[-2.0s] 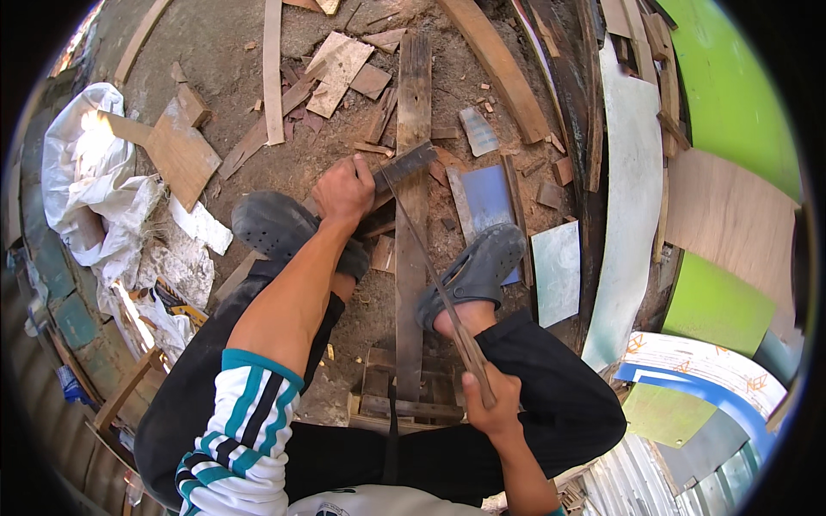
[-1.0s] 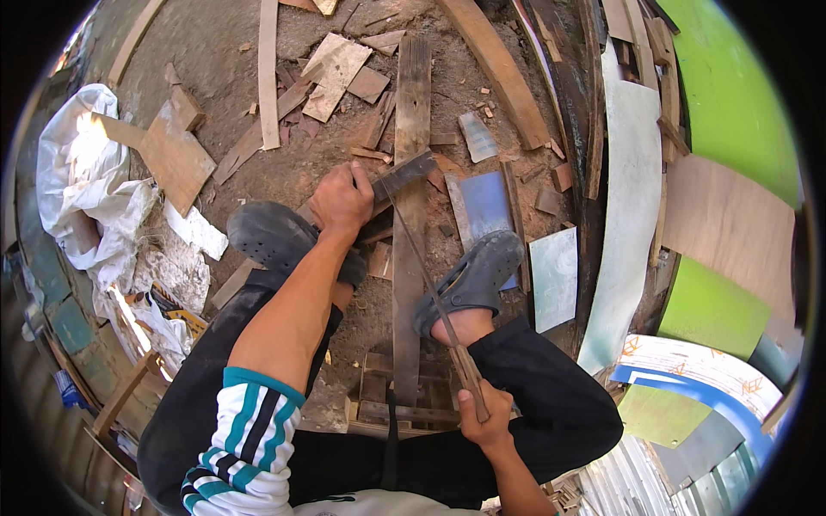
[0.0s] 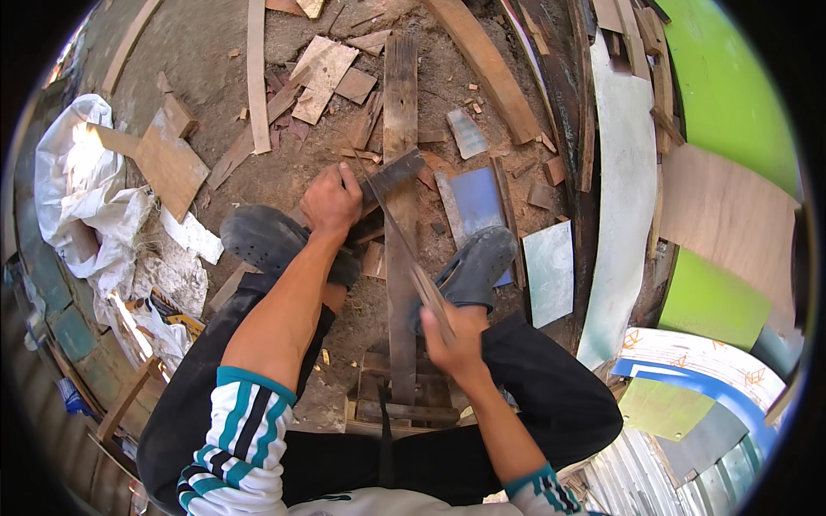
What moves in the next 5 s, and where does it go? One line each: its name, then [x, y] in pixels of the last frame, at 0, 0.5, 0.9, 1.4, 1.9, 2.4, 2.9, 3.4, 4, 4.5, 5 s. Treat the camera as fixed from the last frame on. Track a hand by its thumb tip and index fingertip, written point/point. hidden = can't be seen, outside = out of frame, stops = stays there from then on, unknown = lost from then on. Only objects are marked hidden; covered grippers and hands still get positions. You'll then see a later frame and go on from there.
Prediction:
hand saw with wooden handle: [404, 245] [382, 202] [417, 269] [390, 228] [392, 228] [380, 197] [378, 191] [375, 177] [373, 187] [379, 196] [410, 239]
left hand: [343, 166]/[341, 176] [346, 169]/[342, 178] [343, 168]/[339, 177] [342, 167]/[338, 176] [344, 169]/[341, 177] [346, 159]/[339, 163] [340, 211]/[331, 195] [356, 212]/[342, 188] [352, 167]/[345, 171] [355, 164]/[349, 162] [355, 170]/[351, 172]
right hand: [427, 311]/[424, 302] [403, 263]/[404, 268] [440, 335]/[437, 321] [411, 292]/[416, 296] [416, 292]/[415, 293] [395, 238]/[406, 240] [403, 228]/[407, 235] [416, 224]/[418, 237] [406, 227]/[409, 232] [400, 229]/[400, 235] [439, 285]/[440, 299]

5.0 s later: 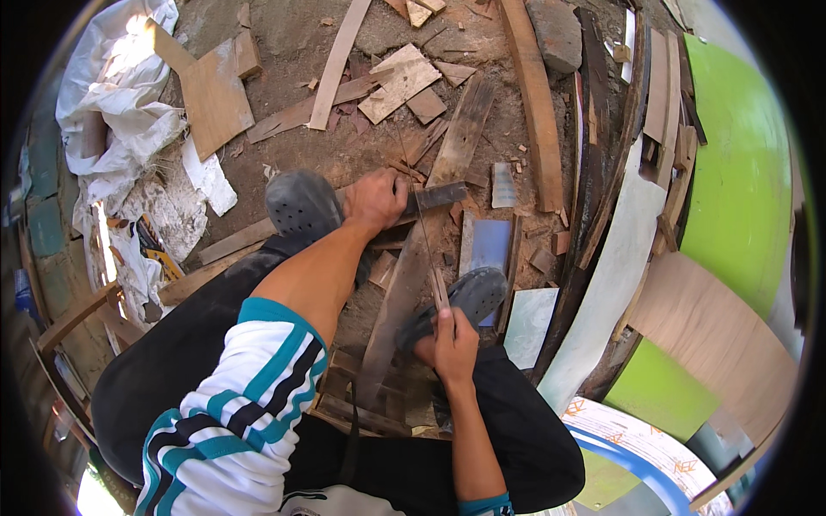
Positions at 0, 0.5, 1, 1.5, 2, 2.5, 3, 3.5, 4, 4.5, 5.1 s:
hand saw with wooden handle: [431, 262] [433, 286] [438, 302] [439, 304] [444, 321] [422, 230] [447, 298] [448, 301] [444, 324] [449, 383] [485, 399]
left hand: [401, 181]/[393, 180] [394, 179]/[384, 178] [390, 181]/[382, 178] [390, 181]/[383, 180] [395, 186]/[386, 182] [400, 186]/[391, 181] [407, 190]/[398, 183] [405, 188]/[397, 182] [400, 187]/[394, 182] [400, 173]/[391, 163] [428, 266]/[439, 242]
right hand: [445, 311]/[438, 323] [449, 335]/[444, 341] [458, 375]/[453, 375] [454, 370]/[453, 357] [456, 389]/[454, 384] [423, 291]/[435, 292] [457, 389]/[476, 363] [459, 397]/[478, 370] [449, 409]/[468, 383] [436, 445]/[461, 426] [459, 468]/[481, 453]

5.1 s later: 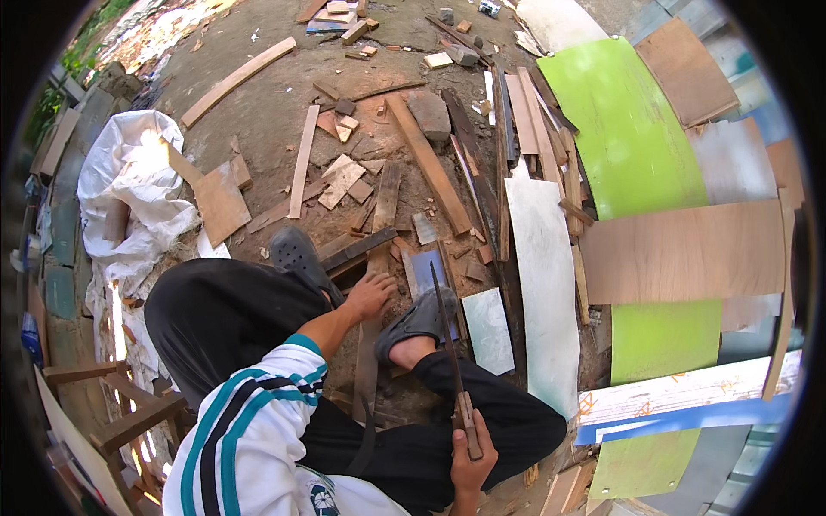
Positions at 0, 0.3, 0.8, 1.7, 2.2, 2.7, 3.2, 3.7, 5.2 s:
hand saw with wooden handle: [452, 355] [449, 359] [412, 352] [422, 345] [410, 327] [411, 328] [421, 324] [418, 318] [417, 326]
short dark wood strip: [359, 249] [364, 247] [365, 247] [353, 245] [357, 248] [359, 246] [359, 211] [383, 206] [376, 244]
left hand: [389, 300]/[392, 281] [361, 261]/[353, 241] [359, 261]/[351, 243] [343, 256]/[342, 246] [347, 261]/[343, 249] [351, 257]/[349, 238] [350, 226]/[348, 216] [371, 223]/[366, 206] [361, 256]/[358, 250]
right hand: [458, 430]/[476, 414] [455, 438]/[473, 422] [427, 435]/[445, 416] [418, 410]/[439, 388] [412, 404]/[432, 383] [410, 404]/[430, 382] [422, 399]/[439, 380] [424, 399]/[441, 380] [422, 393]/[439, 373]

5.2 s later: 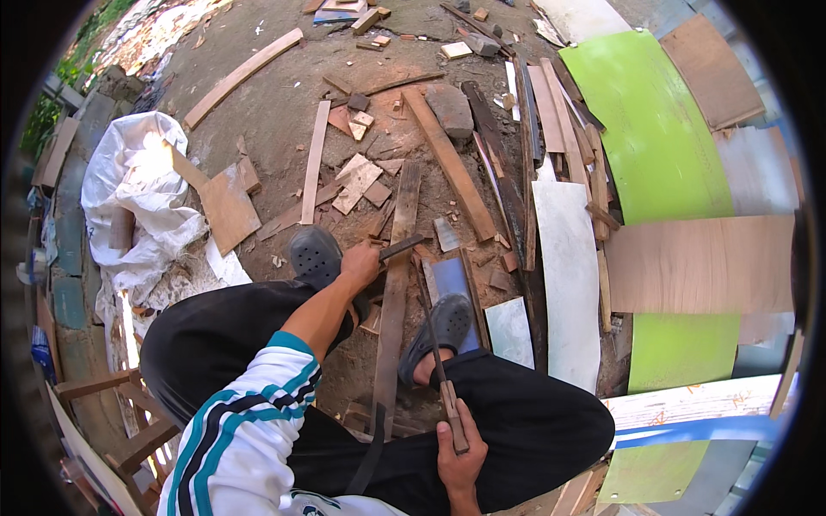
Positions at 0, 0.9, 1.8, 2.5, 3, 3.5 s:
hand saw with wooden handle: [436, 351] [424, 307] [419, 305] [410, 294] [402, 282] [396, 271]
left hand: [374, 264]/[370, 257] [372, 242]/[365, 243] [367, 236]/[362, 242] [364, 236]/[359, 242] stops
right hand: [441, 422]/[460, 400] [443, 366]/[455, 345] [441, 365]/[451, 341] [424, 342]/[431, 318] [416, 328]/[424, 305] [408, 318]/[416, 296]

